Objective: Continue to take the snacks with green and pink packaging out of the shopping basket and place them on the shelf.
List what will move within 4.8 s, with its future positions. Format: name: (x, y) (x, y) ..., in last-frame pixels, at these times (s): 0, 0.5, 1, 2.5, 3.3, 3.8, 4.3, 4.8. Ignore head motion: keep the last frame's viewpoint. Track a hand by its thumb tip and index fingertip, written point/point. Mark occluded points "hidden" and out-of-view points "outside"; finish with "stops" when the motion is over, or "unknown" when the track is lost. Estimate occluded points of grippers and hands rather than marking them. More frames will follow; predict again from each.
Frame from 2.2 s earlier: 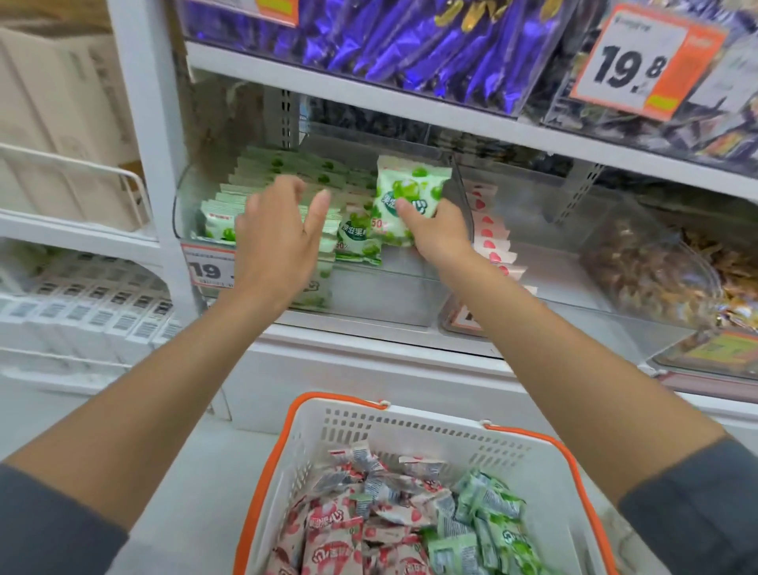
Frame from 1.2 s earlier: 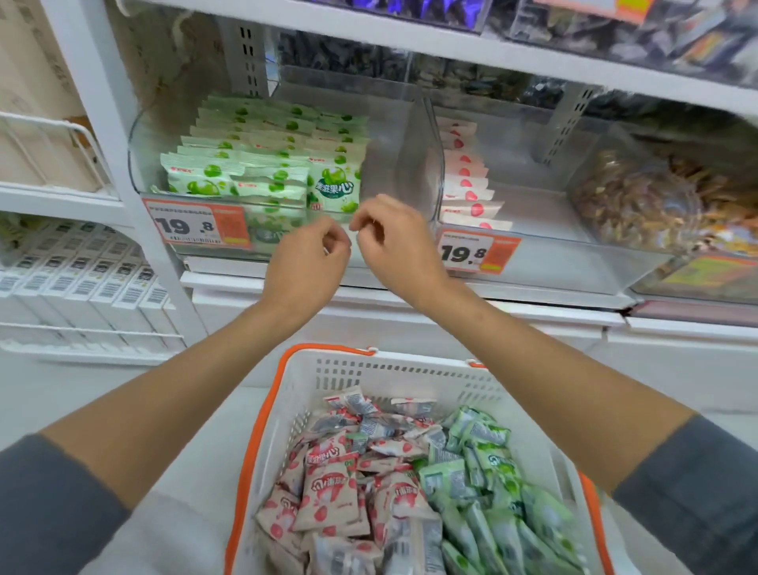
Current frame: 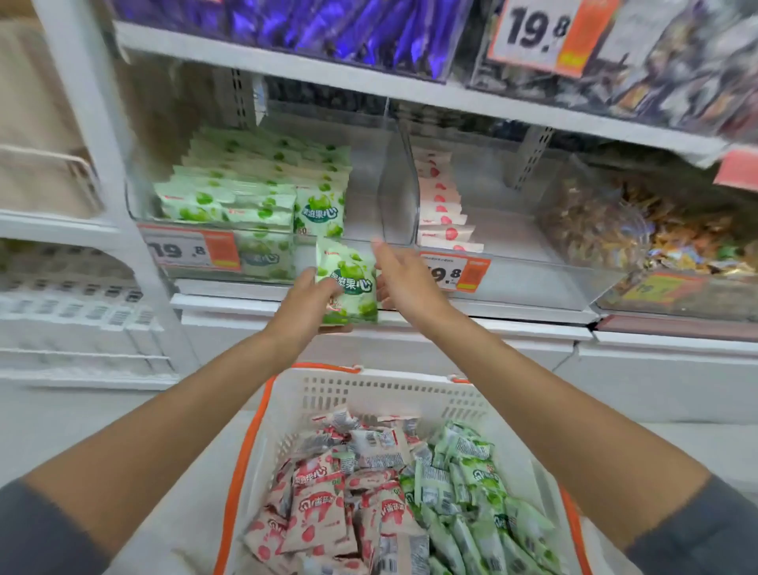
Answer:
green snack packet: (347, 282) (316, 224) (323, 216) stops
green snack packet: hidden hidden hidden (466, 447) (466, 447) (461, 446) (377, 359) (344, 307)
left hand: (343, 283)/(343, 275) (296, 201)/(294, 243) (224, 174)/(236, 184) (291, 222)/(301, 227) (379, 422)/(381, 437) (386, 424)/(387, 434) (350, 332)/(358, 353) (326, 281)/(334, 314)
right hand: (371, 239)/(373, 277) (323, 214)/(315, 232) (320, 223)/(336, 221) (355, 216)/(357, 221) (488, 480)/(475, 456) (474, 473)/(481, 467) (390, 368)/(389, 359) (347, 282)/(347, 303)

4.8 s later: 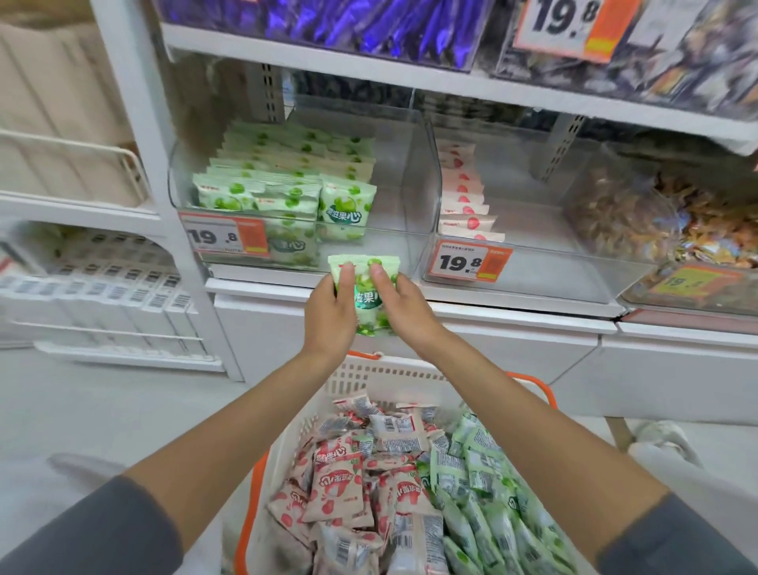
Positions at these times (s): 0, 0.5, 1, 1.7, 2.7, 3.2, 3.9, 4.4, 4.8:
green snack packet: (365, 292) (371, 182) (346, 211) stops
pink snack packet: (398, 432) (398, 432) (398, 432) (398, 432) (389, 384) (418, 307) (523, 199) (483, 185) (478, 180)
left hand: (347, 266)/(355, 298) (357, 152)/(334, 179) (330, 183)/(330, 184) (326, 201)/(334, 206) (411, 407)/(409, 375) (407, 267)/(410, 315) (512, 163)/(499, 185) (481, 190)/(472, 168) (484, 191)/(473, 171)
right hand: (368, 267)/(367, 288) (367, 190)/(367, 177) (340, 234)/(356, 224) (384, 209)/(378, 201) (415, 374)/(411, 375) (438, 270)/(431, 298) (530, 202)/(531, 196) (496, 192)/(492, 193) (480, 188)/(493, 186)

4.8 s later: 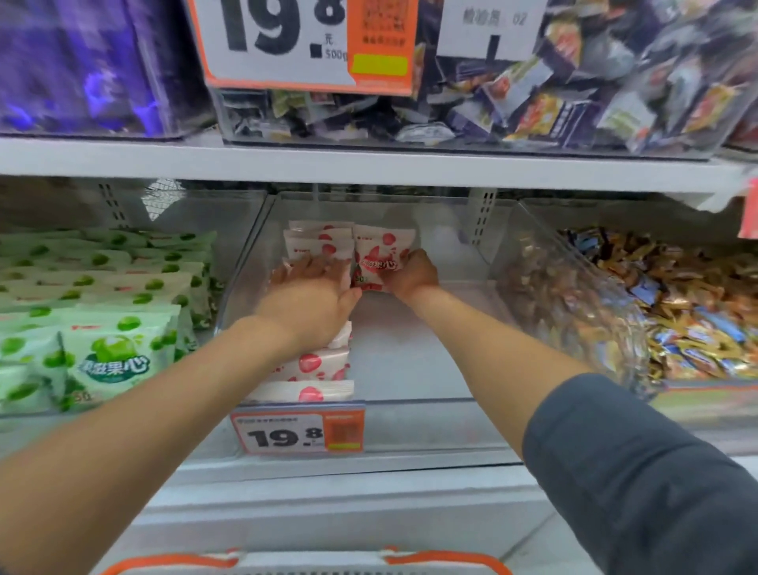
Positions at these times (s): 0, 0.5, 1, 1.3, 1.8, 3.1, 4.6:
pink snack packet: hidden hidden hidden hidden outside (405, 276) (376, 271)
left hand: (354, 286)/(346, 257) (352, 284)/(347, 266) (312, 418)/(302, 442) outside outside (262, 261)/(249, 261) outside
right hand: (380, 268)/(400, 262) (394, 268)/(396, 275) (344, 400)/(328, 397) outside outside (391, 288)/(417, 274) outside

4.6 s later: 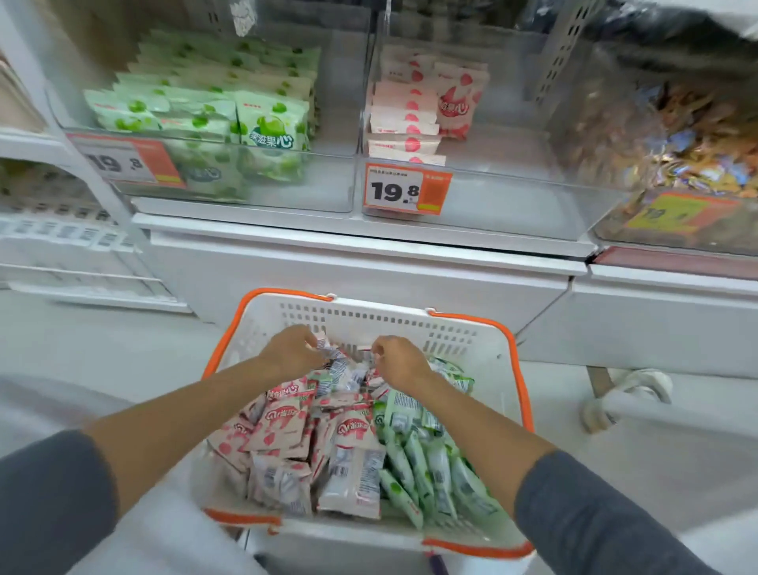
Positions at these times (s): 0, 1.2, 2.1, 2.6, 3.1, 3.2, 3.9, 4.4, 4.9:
pink snack packet: (328, 349) (405, 289) (496, 104) (450, 116) (455, 107) stops
pink snack packet: hidden hidden hidden hidden hidden hidden (336, 359) (362, 293) (503, 99)
left hand: (321, 359)/(318, 351) (400, 252)/(422, 274) (390, 30)/(376, 43) (370, 52)/(372, 57) (391, 75)/(391, 89) (394, 138)/(392, 151) (299, 342)/(304, 353) (355, 257)/(368, 282) (398, 28)/(371, 59)
right hand: (384, 358)/(374, 354) (426, 243)/(419, 276) (496, 82)/(511, 95) (472, 108)/(466, 128) (491, 98)/(481, 95) (462, 151)/(452, 150) (355, 377)/(362, 385) (371, 276)/(374, 270) (507, 91)/(511, 106)

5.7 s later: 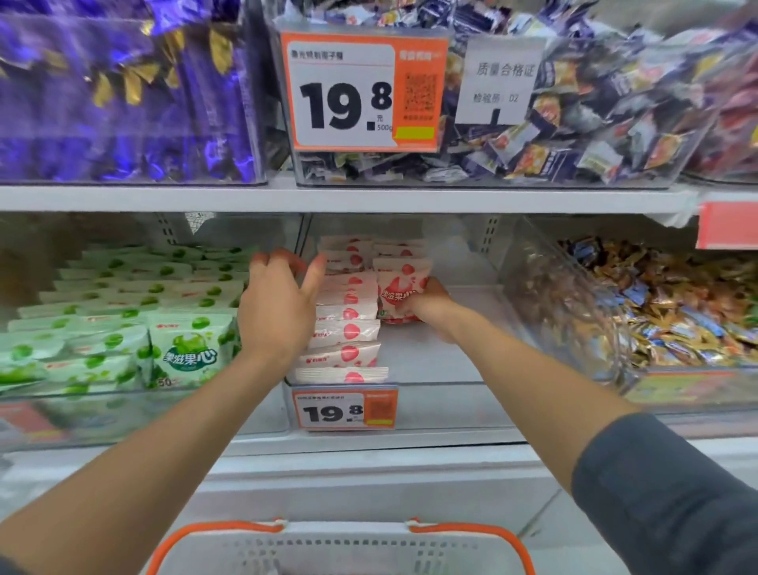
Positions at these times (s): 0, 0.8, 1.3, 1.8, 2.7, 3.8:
green snack packet: hidden hidden hidden hidden (340, 565) (196, 369)
left hand: (316, 254)/(301, 279) (314, 254)/(303, 283) (302, 257)/(296, 273) outside outside (186, 332)/(191, 334)
right hand: (400, 312)/(401, 292) (390, 300)/(399, 297) (437, 292)/(434, 292) (385, 545)/(368, 547) (369, 574)/(359, 556) (207, 387)/(237, 357)

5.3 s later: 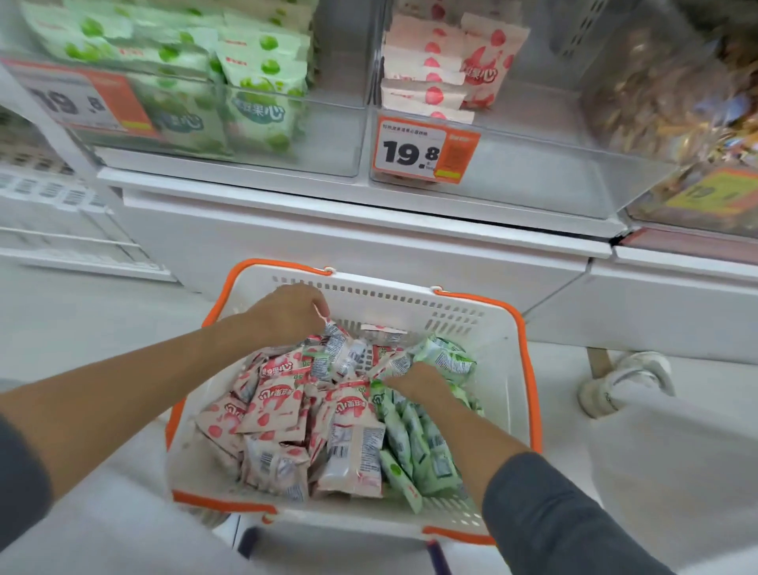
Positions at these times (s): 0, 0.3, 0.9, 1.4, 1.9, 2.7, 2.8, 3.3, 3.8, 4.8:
green snack packet: hidden (398, 361) (303, 52) (251, 86) (253, 91) (256, 107) stops
green snack packet: hidden hidden hidden hidden hidden hidden hidden (435, 359) (339, 246) outside
left hand: (318, 325)/(325, 322) (322, 322)/(330, 312) (287, 123)/(256, 82) (210, 104)/(198, 58) (207, 93)/outside (319, 268)/(317, 262) (323, 287)/(320, 285) (317, 302)/(320, 303) (359, 223)/(361, 248) (210, 30)/(234, 33)
right hand: (381, 381)/(407, 392) (392, 349)/(397, 354) (314, 67)/(321, 58) (270, 75)/(283, 79) (262, 74)/(272, 85) (361, 255)/(352, 256) (409, 303)/(397, 301) (449, 376)/(443, 357) (372, 208)/(349, 231) (252, 27)/outside

